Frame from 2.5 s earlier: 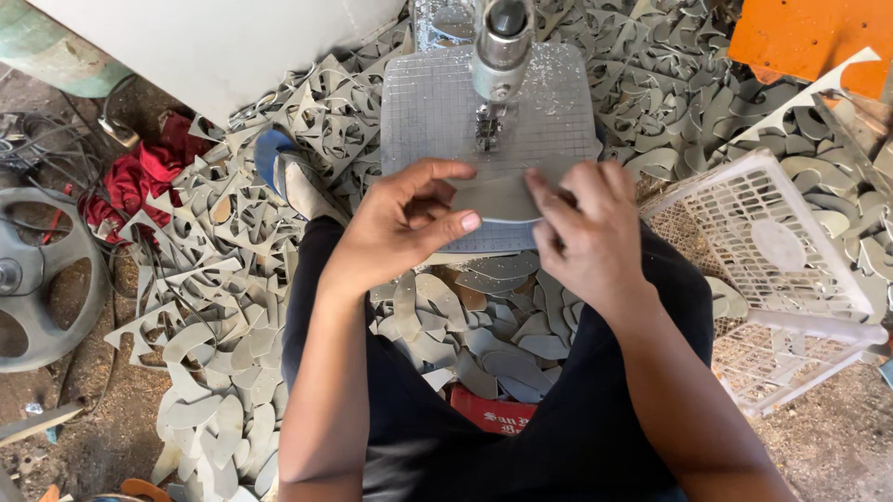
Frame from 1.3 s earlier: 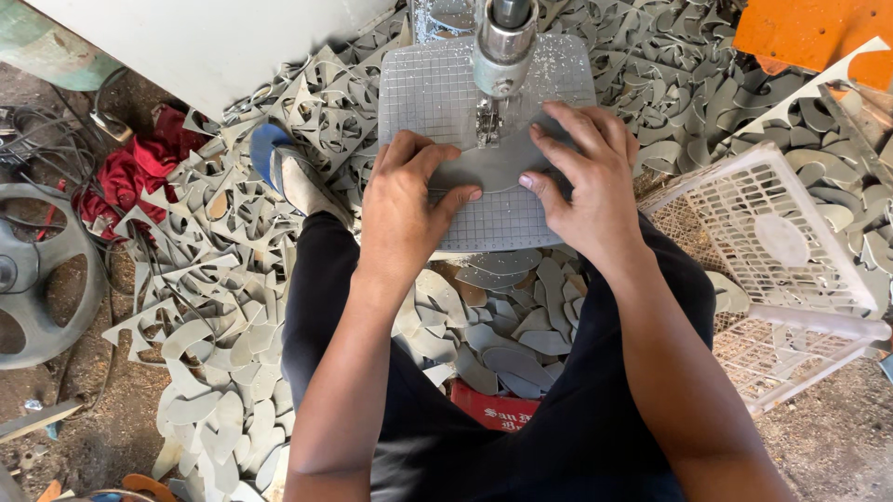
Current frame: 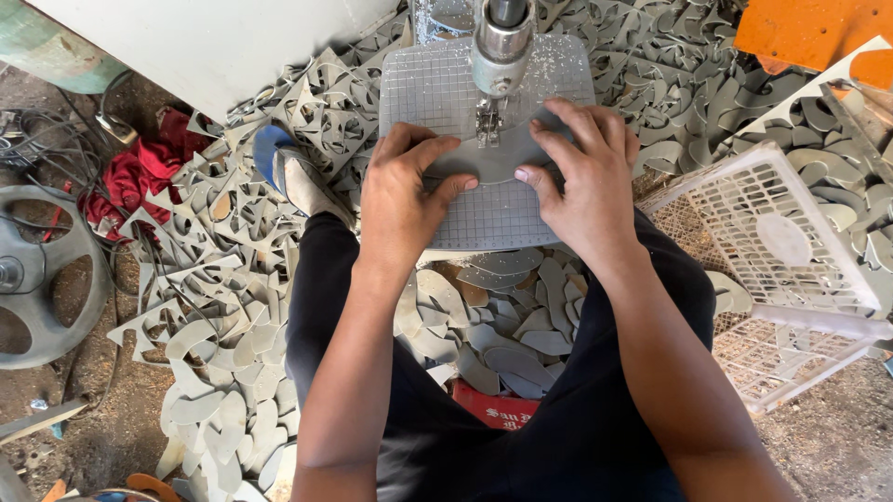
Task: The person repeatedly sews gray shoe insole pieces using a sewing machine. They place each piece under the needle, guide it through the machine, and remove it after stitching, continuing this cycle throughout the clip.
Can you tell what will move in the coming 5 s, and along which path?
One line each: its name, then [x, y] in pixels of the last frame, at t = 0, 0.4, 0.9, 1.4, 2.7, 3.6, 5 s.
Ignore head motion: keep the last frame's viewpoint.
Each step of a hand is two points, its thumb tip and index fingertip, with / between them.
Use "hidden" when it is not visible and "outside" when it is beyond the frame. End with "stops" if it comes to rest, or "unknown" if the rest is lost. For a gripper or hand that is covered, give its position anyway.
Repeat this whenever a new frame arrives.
curved gray insole piece: [498, 159] [495, 156] [492, 155] [489, 154] [488, 150] [483, 137] [497, 133]
left hand: [475, 188]/[455, 140] [470, 181]/[456, 133] [466, 172]/[443, 121] [459, 163]/[435, 108] [509, 174]/[445, 100] [489, 175]/[460, 79] [488, 163]/[470, 107]
right hand: [521, 176]/[536, 134] [517, 177]/[536, 142] [520, 182]/[540, 153] [522, 185]/[537, 161] [526, 204]/[545, 152] [501, 207]/[540, 173] [503, 205]/[530, 159]

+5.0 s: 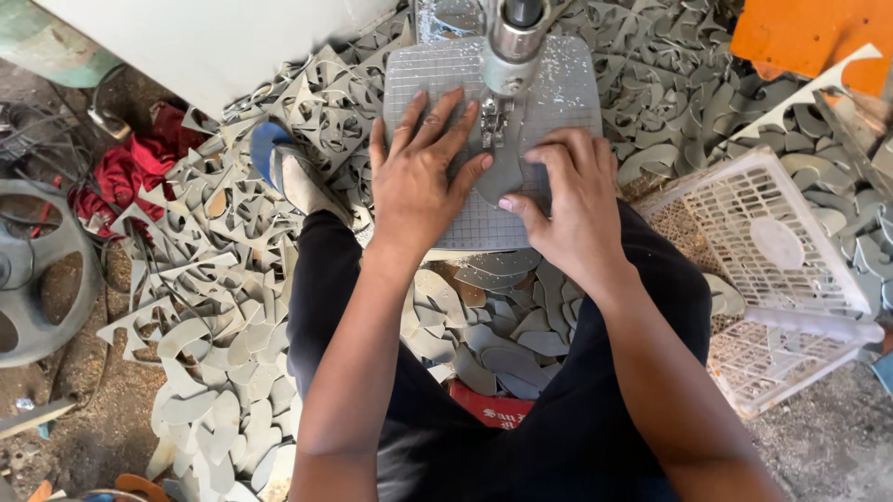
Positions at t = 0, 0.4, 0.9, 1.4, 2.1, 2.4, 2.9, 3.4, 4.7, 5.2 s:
left hand: [490, 164]/[473, 107] [487, 154]/[464, 101] [494, 212]/[464, 143] [485, 194]/[468, 133] [486, 184]/[463, 130] [485, 180]/[461, 129] [488, 189]/[468, 154] [489, 186]/[469, 144] [480, 169]/[457, 124] [478, 164]/[456, 122]
right hand: [504, 206]/[532, 160] [498, 203]/[523, 113] [494, 193]/[525, 108] [507, 182]/[525, 115] [526, 154]/[525, 108] [525, 155]/[527, 108] [527, 155]/[520, 113] [527, 154]/[522, 109] [527, 153]/[530, 107] [528, 150]/[532, 103]

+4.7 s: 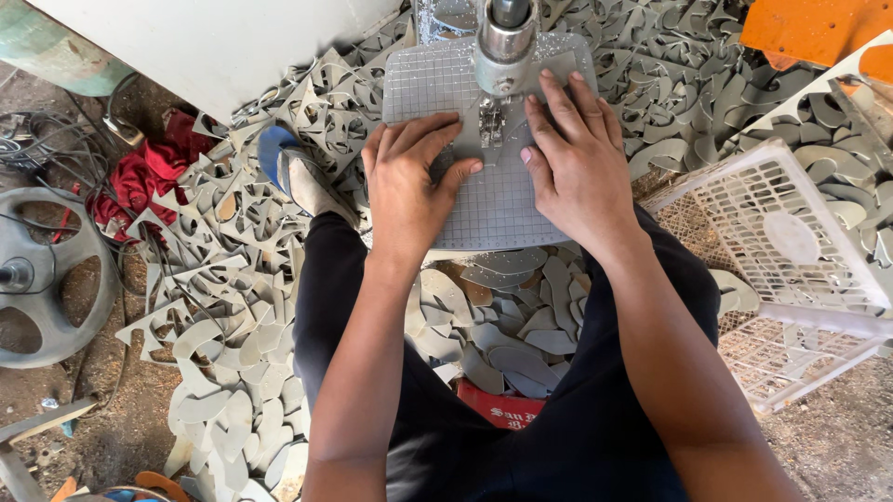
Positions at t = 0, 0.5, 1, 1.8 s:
left hand: [482, 168]/[458, 124] [480, 163]/[456, 122] [478, 159]/[468, 123] [478, 148]/[463, 114]

